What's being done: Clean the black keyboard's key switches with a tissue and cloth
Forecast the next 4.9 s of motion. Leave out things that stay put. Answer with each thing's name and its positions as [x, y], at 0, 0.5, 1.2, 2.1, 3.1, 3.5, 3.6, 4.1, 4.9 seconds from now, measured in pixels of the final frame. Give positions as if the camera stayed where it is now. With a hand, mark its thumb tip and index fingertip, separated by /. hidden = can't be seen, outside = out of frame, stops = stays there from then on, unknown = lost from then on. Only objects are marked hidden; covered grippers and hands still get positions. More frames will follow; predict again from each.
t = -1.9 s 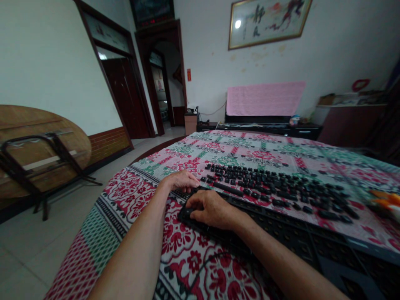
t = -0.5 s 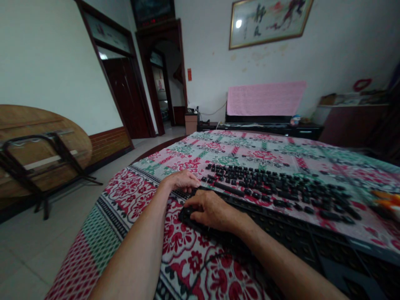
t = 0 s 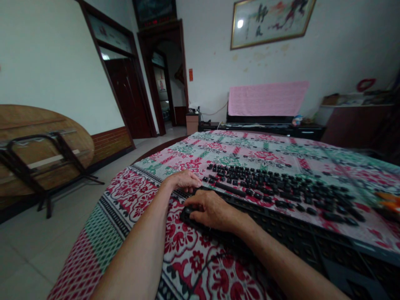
black keycap: [188, 211] [185, 214] [185, 216] [187, 210] [185, 215] stops
right hand: [194, 215]/[186, 210] [189, 217]/[186, 215] [193, 218]/[191, 220] [195, 212]/[186, 211] [193, 215]/[188, 217] [191, 216]/[186, 217] stops

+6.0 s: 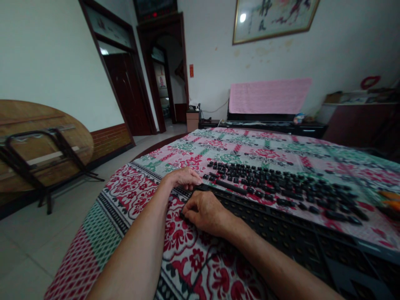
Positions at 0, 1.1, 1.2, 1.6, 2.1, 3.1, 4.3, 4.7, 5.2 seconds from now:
left hand: [200, 184]/[202, 185] [202, 184]/[202, 186] [202, 184]/[202, 186] [201, 184]/[201, 186] [201, 185]/[201, 188] [202, 183]/[200, 186] [203, 180]/[204, 178] [204, 181]/[206, 181] [208, 184]/[210, 184]
right hand: [191, 213]/[187, 219] [191, 215]/[187, 220] [191, 215]/[186, 219] [191, 215]/[185, 219] [192, 221]/[186, 220] [190, 219]/[184, 221] [222, 187]/[217, 186] [215, 186]/[212, 178] [216, 184]/[211, 179]

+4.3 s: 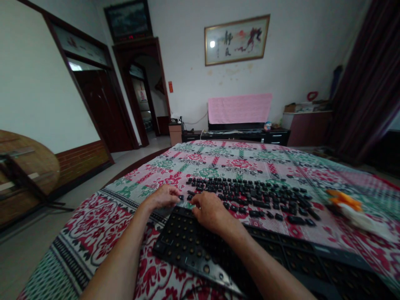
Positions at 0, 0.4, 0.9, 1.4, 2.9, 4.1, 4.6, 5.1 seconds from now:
black keycap: [181, 197] [183, 200] [186, 203] [174, 240] [168, 250] hidden [175, 214] [185, 204]
left hand: [179, 201]/[181, 198] [179, 204]/[182, 202] [182, 206]/[185, 206] [176, 208]/[179, 208] [176, 208]/[179, 208] [177, 208]/[179, 208] [176, 206]/[179, 205] [185, 203]/[189, 201]
right hand: [196, 208]/[192, 207] [190, 208]/[187, 199] [190, 206]/[187, 200] [183, 243]/[175, 240] [170, 262]/[172, 253] [183, 245]/[177, 241] [181, 221]/[177, 225] [185, 207]/[186, 211]

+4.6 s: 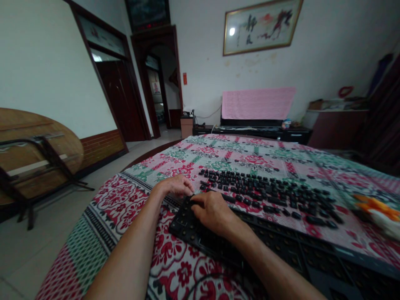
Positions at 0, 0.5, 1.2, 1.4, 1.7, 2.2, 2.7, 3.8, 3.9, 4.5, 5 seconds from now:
black keycap: [190, 199] [200, 191] [195, 208] [188, 222] [184, 227] stops
left hand: [190, 193]/[192, 192] [200, 190]/[204, 189] [192, 192]/[195, 190] [188, 196]/[191, 196] stops
right hand: [196, 206]/[192, 209] [200, 194]/[200, 198] [196, 215]/[195, 210] [191, 227]/[188, 223] [189, 232]/[185, 228] [185, 233]/[183, 230] [186, 233]/[185, 234] [185, 233]/[186, 237] [186, 233]/[187, 237] [187, 231]/[186, 233] [190, 228]/[188, 236]

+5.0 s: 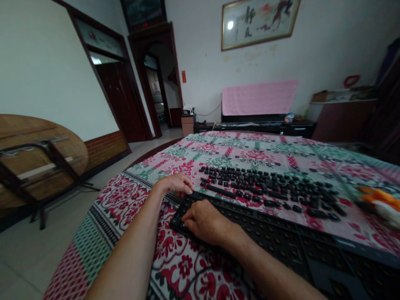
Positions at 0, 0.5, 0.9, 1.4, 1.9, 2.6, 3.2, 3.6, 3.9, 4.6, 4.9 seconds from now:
right hand: [189, 223]/[188, 231] [190, 228]/[188, 231] [190, 226]/[191, 232] [190, 227]/[184, 228] [189, 226]/[188, 231] [189, 223]/[183, 225] stops

